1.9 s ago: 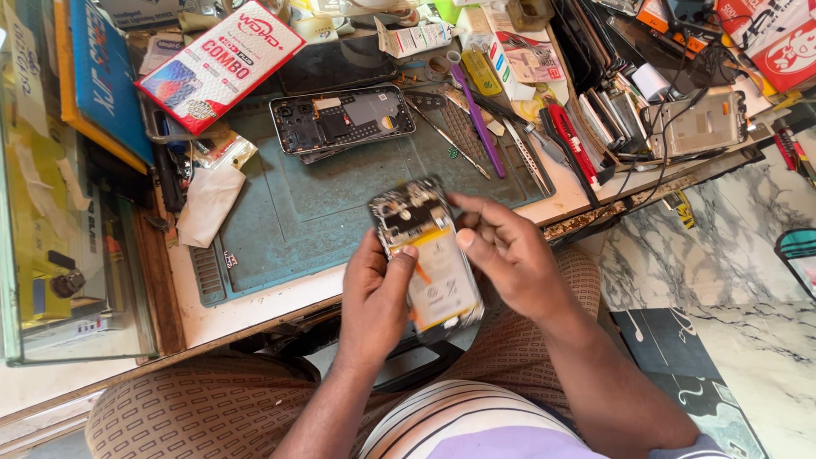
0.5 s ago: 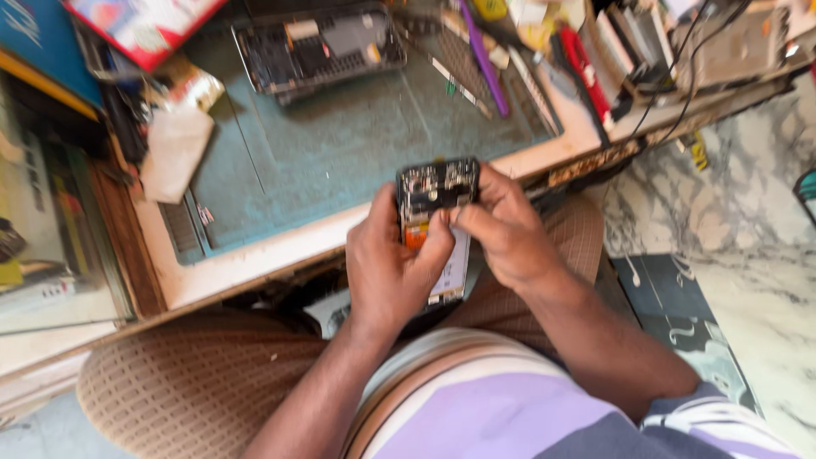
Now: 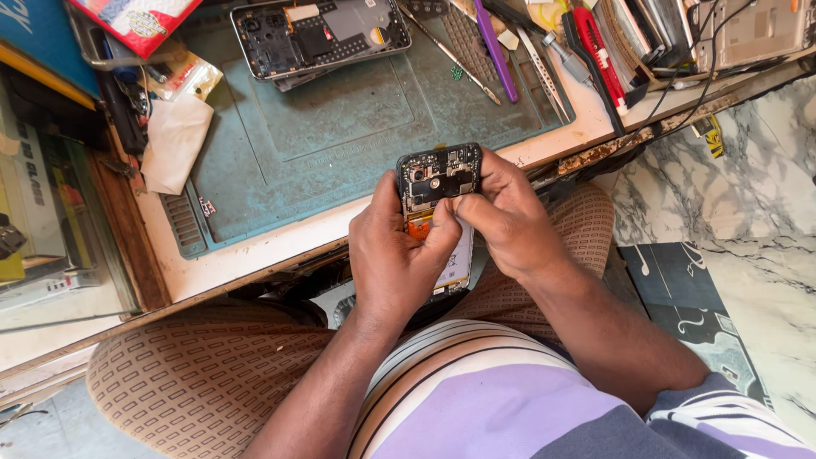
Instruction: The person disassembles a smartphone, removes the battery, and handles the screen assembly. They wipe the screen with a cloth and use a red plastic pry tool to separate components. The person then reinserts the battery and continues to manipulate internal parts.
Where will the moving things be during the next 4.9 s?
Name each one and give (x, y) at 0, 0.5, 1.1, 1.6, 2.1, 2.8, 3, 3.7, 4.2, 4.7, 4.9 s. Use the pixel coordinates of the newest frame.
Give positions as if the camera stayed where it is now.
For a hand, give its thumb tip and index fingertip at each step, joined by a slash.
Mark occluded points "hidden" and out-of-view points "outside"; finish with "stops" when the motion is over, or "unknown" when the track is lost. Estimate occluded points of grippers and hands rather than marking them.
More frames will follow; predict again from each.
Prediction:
opened smartphone with battery and screen: (439, 217) (430, 190) (445, 214) (402, 164) (378, 162) (366, 193) (371, 196) (360, 197) (279, 210) (237, 223) (238, 225)
left hand: (447, 202)/(429, 189) (419, 178)/(418, 151) (412, 232)/(421, 204) (371, 187)/(385, 168) (302, 184)/(300, 85) (351, 140)/(317, 133) (363, 133)/(325, 132) (317, 141)/(284, 117) (183, 165)/(226, 98) (91, 193)/(183, 107) (97, 195)/(188, 110)
right hand: (452, 199)/(438, 176) (451, 202)/(439, 167) (464, 214)/(424, 166) (447, 231)/(434, 74) (418, 220)/(397, 124) (409, 246)/(382, 206) (423, 266)/(391, 217) (398, 254)/(394, 205) (360, 338)/(344, 260) (363, 181)/(343, 103) (380, 144)/(389, 55)

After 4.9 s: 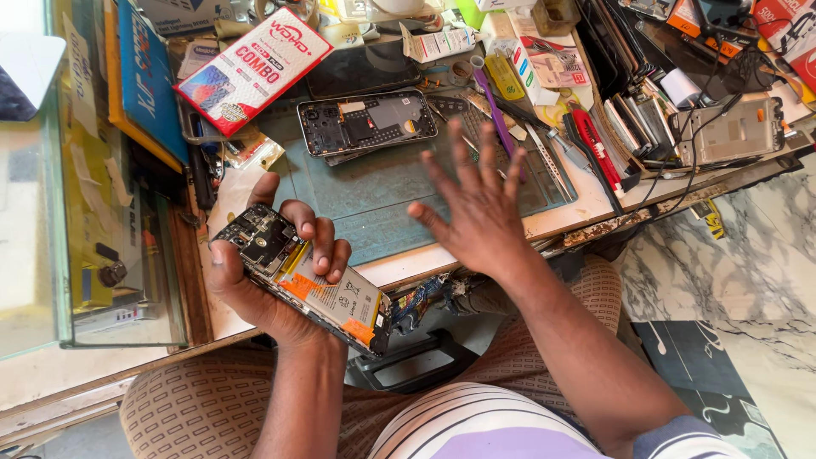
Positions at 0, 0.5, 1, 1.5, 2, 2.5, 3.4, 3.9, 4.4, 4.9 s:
opened smartphone with battery and screen: (303, 278) (310, 276) (311, 279) (320, 279) (324, 285) (325, 285) (271, 283) (282, 285) (305, 278) (292, 274)
left hand: (208, 250)/(275, 187) (224, 243)/(288, 186) (226, 243)/(292, 189) (235, 243)/(304, 192) (238, 244)/(309, 193) (246, 244)/(312, 196) (160, 257)/(248, 194) (179, 255)/(264, 198) (226, 231)/(291, 186) (201, 228)/(274, 181)
right hand: (413, 214)/(424, 143) (416, 201)/(432, 137) (438, 229)/(437, 171) (441, 255)/(426, 195) (449, 208)/(453, 146) (441, 217)/(448, 148) (367, 296)/(355, 216) (427, 183)/(420, 160) (318, 71)/(319, 56) unknown

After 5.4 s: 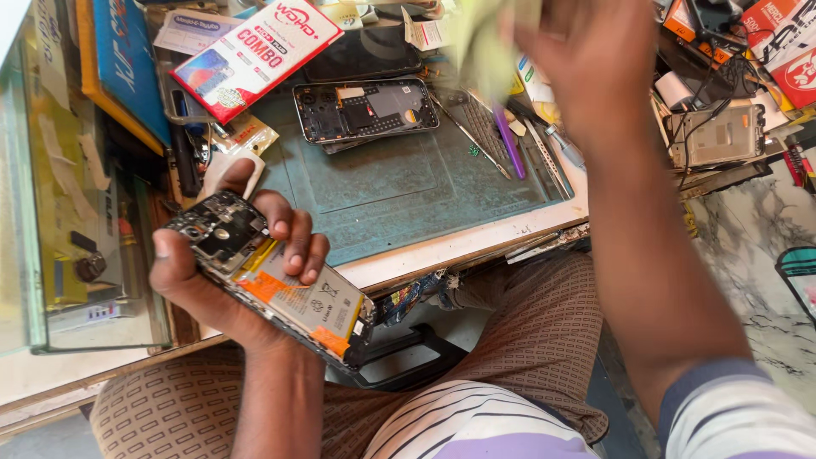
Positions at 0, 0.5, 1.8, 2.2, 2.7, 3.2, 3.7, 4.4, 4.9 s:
opened smartphone with battery and screen: (270, 277) (254, 275) (244, 287) (268, 285) (269, 290) (284, 297) (277, 293) (309, 269) (341, 241)
light green cloth: hidden (441, 190) (339, 199) (359, 238) (419, 201) (329, 236) (539, 217) (363, 114) (182, 7)
left hand: (149, 241)/(250, 179) (120, 242)/(229, 179) (116, 256)/(218, 185) (140, 255)/(240, 187) (144, 265)/(254, 193) (166, 283)/(264, 200) (158, 265)/(260, 191) (218, 213)/(303, 173) (269, 177)/(318, 143)

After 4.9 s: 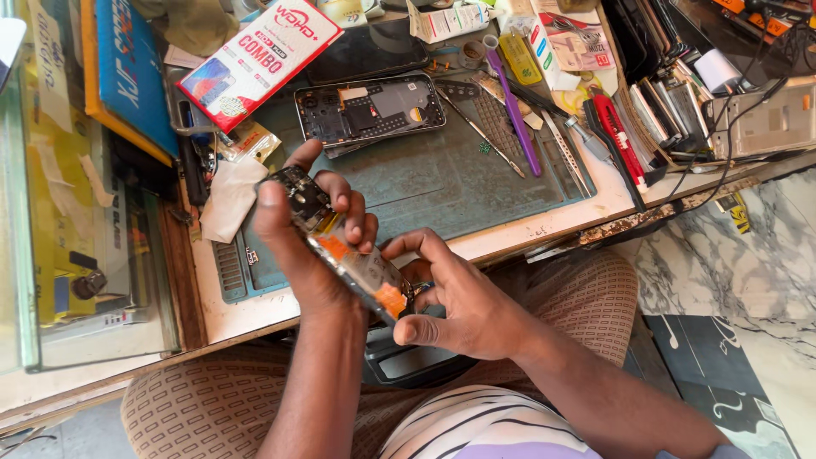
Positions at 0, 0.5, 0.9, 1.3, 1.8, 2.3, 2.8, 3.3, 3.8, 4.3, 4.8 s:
opened smartphone with battery and screen: (342, 247) (392, 223) (402, 218) (403, 221) (386, 209) (395, 204) (409, 190) (401, 196) (397, 200) (401, 194) (378, 231)
left hand: (265, 188)/(318, 149) (323, 178)/(336, 149) (365, 198)/(337, 143) (381, 197)/(339, 151) (356, 187)/(314, 159) (353, 187)/(326, 160) (359, 207)/(329, 161) (367, 204)/(278, 138) (343, 204)/(312, 154) (343, 194)/(304, 146) (345, 198)/(330, 166)
right hand: (405, 331)/(388, 257) (457, 254)/(398, 237) (479, 239)/(405, 240) (487, 239)/(411, 235) (447, 256)/(456, 189) (455, 240)/(443, 219) (480, 185)/(461, 176) (474, 189)/(452, 178) (451, 186)/(435, 175) (458, 185)/(443, 170) (414, 268)/(410, 235)

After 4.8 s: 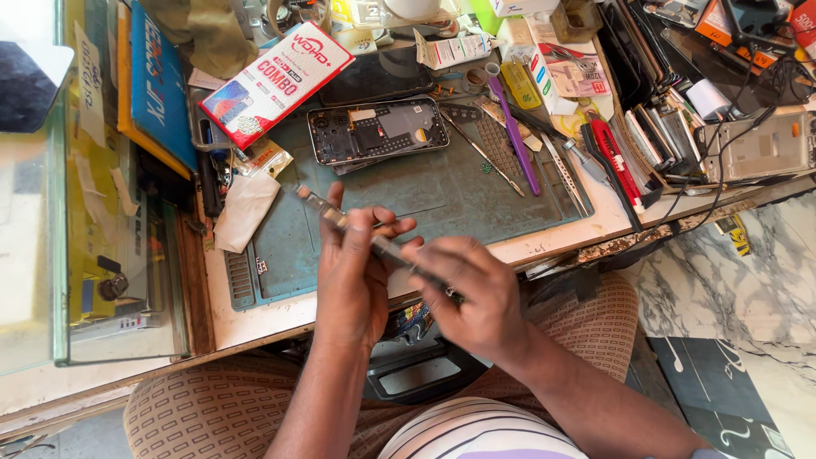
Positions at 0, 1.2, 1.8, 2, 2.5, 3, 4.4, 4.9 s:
opened smartphone with battery and screen: (383, 245) (317, 217) (322, 219) (324, 223) (330, 221) (330, 225) stops
left hand: (352, 213)/(340, 183) (336, 216)/(337, 174) (340, 220)/(354, 186) (342, 224)/(349, 185) (347, 221)/(356, 186) (347, 224)/(353, 190) (349, 227)/(358, 189) (352, 227)/(367, 194)
right hand: (415, 281)/(412, 250) (414, 156)/(389, 85) (395, 132)/(388, 84) (388, 106)/(397, 89) (387, 104)/(399, 99) (384, 107)/(403, 104) stops

